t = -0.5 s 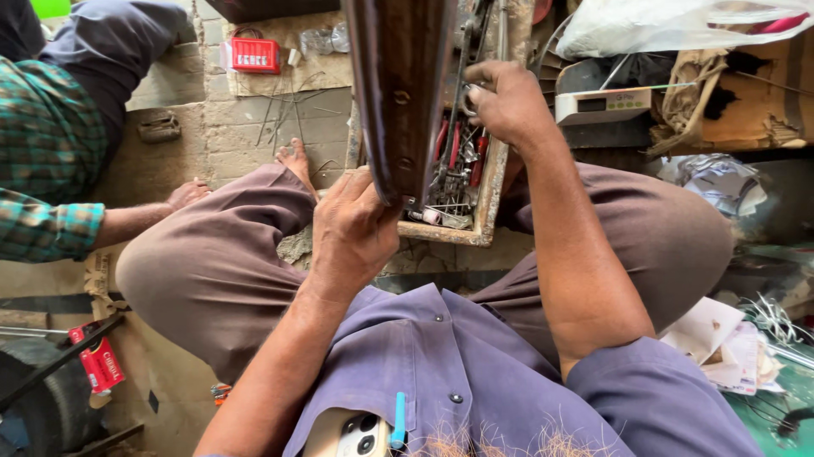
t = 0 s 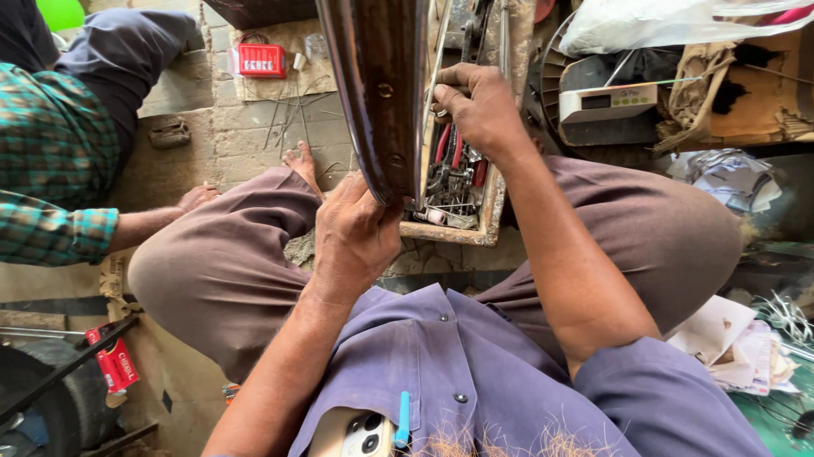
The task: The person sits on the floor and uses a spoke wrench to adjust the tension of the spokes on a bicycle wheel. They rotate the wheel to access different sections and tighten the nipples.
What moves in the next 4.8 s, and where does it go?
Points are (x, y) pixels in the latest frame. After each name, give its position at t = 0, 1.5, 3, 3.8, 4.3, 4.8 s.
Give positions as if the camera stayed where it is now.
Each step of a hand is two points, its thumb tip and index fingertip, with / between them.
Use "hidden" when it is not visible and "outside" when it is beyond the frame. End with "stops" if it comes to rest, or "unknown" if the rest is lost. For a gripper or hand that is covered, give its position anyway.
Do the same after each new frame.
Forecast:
bicycle wheel: (382, 83) (385, 83) (395, 94) (391, 91) (394, 71) (396, 84)
small metal spoke wrench: (439, 105) hidden hidden hidden (495, 61) (491, 81)
left hand: (400, 198)/(403, 180) (407, 186)/(401, 171) (409, 187)/(405, 171) (322, 168)/(316, 94) (386, 122)/(384, 121) (350, 182)/(343, 173)
right hand: (436, 86)/(430, 78) (418, 115)/(422, 106) (429, 146)/(415, 134) (490, 57)/(485, 47) (504, 63)/(508, 46) (493, 69)/(496, 56)

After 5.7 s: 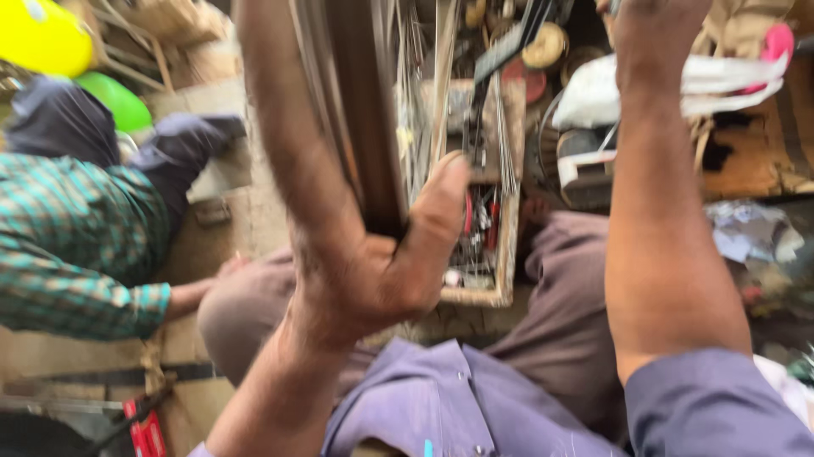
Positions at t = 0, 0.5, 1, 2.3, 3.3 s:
bicycle wheel: (369, 95) (442, 37) stops
left hand: (425, 190)/(271, 97) outside outside outside outside

